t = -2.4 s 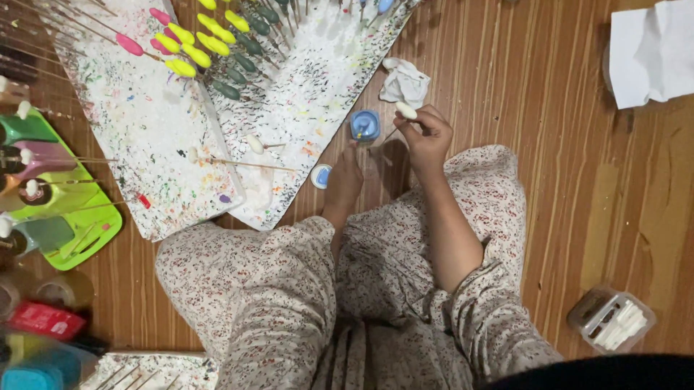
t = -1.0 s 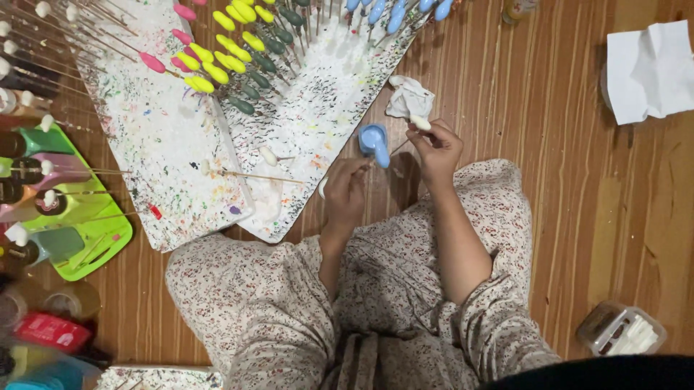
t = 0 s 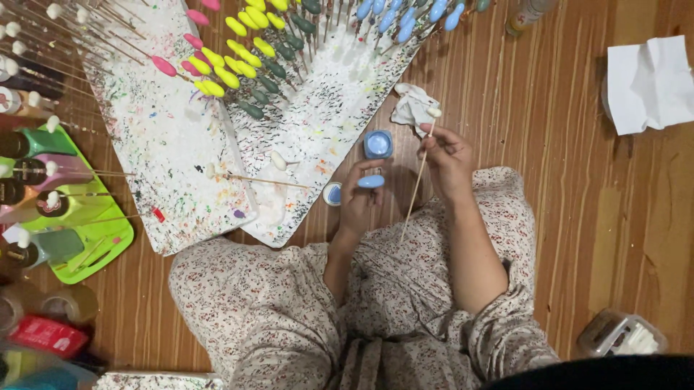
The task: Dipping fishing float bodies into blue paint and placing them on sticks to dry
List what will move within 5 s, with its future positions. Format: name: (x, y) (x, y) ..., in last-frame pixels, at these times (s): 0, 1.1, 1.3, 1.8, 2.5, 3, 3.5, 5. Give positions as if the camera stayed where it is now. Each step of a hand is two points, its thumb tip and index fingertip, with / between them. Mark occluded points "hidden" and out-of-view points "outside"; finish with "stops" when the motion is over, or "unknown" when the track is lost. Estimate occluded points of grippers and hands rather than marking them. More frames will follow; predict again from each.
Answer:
oval float body on a wooden stick: (371, 181) (407, 169) (420, 171) (423, 155) (420, 172) (418, 175) (417, 175) (428, 146)
oval float body on a wooden stick: (434, 113) (342, 106) (332, 134) (242, 252) (240, 276) (243, 280) (239, 281) (230, 289)
left hand: (370, 183)/(381, 160) (386, 169)/(387, 176) (382, 169)/(381, 170) (347, 193)/(352, 187) (362, 210)/(367, 206) (365, 209)/(371, 207) (362, 211)/(367, 208) (330, 204)/(333, 197)
right hand: (430, 138)/(426, 126) (388, 178)/(399, 173) (395, 173)/(404, 170) (420, 172)/(419, 168) (422, 176)/(413, 170) (421, 176)/(414, 171) (421, 178)/(415, 171) (429, 175)/(424, 167)

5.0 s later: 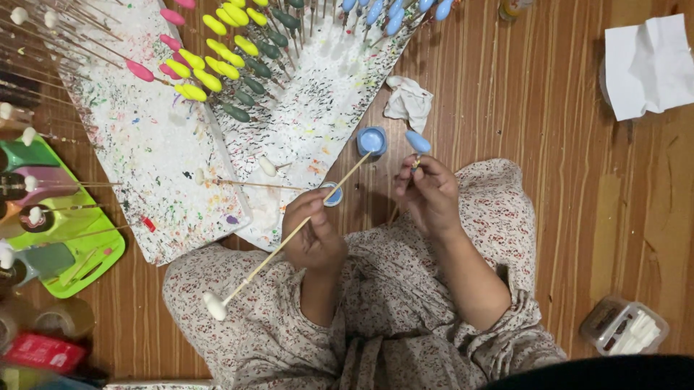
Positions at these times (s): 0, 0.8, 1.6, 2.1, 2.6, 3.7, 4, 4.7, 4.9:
oval float body on a wooden stick: (418, 142) (419, 139) (438, 72) (425, 58) (427, 54) (412, 46) (413, 41) (408, 37) (408, 37)
oval float body on a wooden stick: (215, 307) (221, 295) (297, 144) (312, 136) (308, 143) (325, 143) (336, 137) (392, 109) (380, 130)
left hand: (316, 211)/(319, 203) (322, 203)/(323, 195) (345, 109)/(351, 101) (352, 106)/(358, 95) (353, 108)/(358, 96) (354, 113)/(357, 104) (356, 112)/(362, 105) (367, 152)/(371, 139) (353, 164)/(357, 152)
right hand: (419, 172)/(414, 164) (424, 173)/(421, 159) (420, 76)/(420, 64) (412, 62)/(407, 50) (412, 55)/(405, 45) (404, 57)/(398, 45) (408, 63)/(419, 46) (416, 150)/(414, 134) (404, 147)/(403, 137)

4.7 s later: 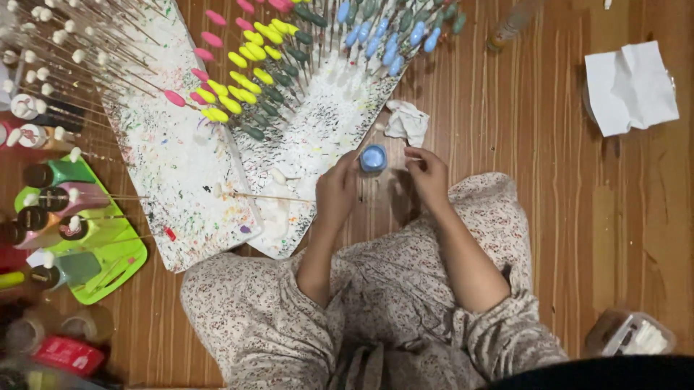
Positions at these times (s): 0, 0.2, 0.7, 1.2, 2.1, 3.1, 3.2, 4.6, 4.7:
oval float body on a wooden stick: (378, 127) (370, 146) (379, 156) hidden hidden (379, 158) stops
left hand: (358, 165)/(362, 154) (347, 177)/(351, 166) (356, 178)/(359, 170) (365, 161)/(369, 164) (366, 157)/(371, 161) (368, 185)/(372, 176) (369, 185)/(373, 178) (370, 184)/(371, 175) (369, 181)/(372, 171)
right hand: (407, 164)/(405, 150) (398, 163)/(396, 153) stops

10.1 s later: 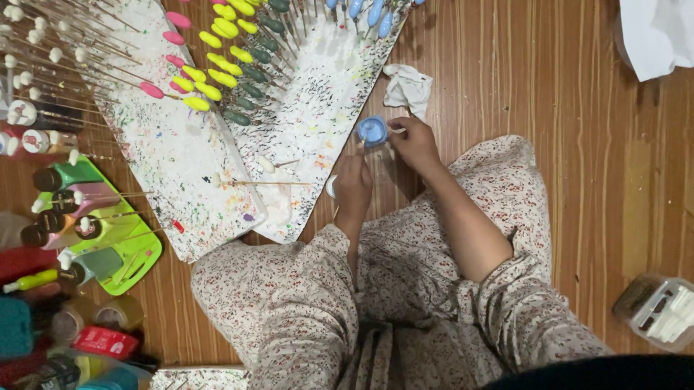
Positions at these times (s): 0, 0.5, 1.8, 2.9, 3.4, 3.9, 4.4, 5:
left hand: (360, 157)/(363, 144) (361, 156)/(363, 145) (366, 158)/(367, 157) (364, 158)/(367, 150) (362, 157)/(363, 148) (364, 157)/(367, 150) (364, 160)/(366, 153) (368, 160)/(370, 159)
right hand: (390, 136)/(389, 124) (391, 136)/(389, 124) (392, 136)/(390, 124) (391, 135)/(389, 123) (391, 133)/(390, 123) (393, 134)/(390, 122) (395, 132)/(393, 120) (379, 144)/(379, 138)

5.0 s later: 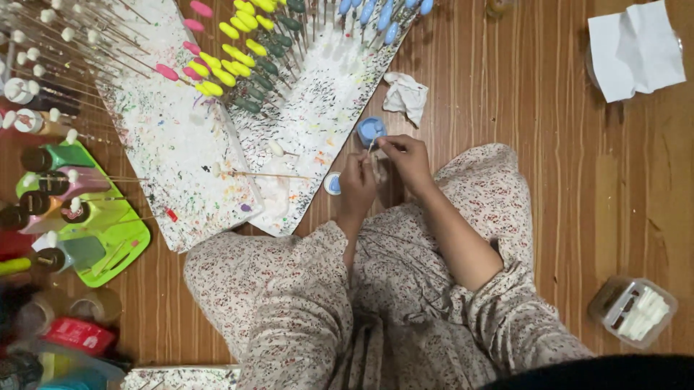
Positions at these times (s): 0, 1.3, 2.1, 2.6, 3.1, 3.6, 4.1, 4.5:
oval float body on a wooden stick: (375, 130) (396, 138) (390, 146) (390, 116) (379, 144) (376, 146) (377, 145) (387, 123)
oval float body on a wooden stick: (275, 148) (299, 143) (237, 315) (253, 250) (257, 238) (273, 229) (268, 229) (253, 292)
left hand: (369, 160)/(371, 159) (310, 152)/(316, 156) (317, 203)/(327, 193) (316, 171)/(324, 167) (320, 168)/(328, 165) (329, 167)/(336, 165) (328, 167)/(333, 165) (335, 192)/(338, 183)
right hand: (379, 146)/(379, 141) (409, 161)/(401, 155) (407, 165)/(400, 162) (404, 131)/(400, 125) (401, 145)/(402, 145) (394, 153)/(395, 151) (395, 152)/(396, 152) (402, 146)/(401, 147)

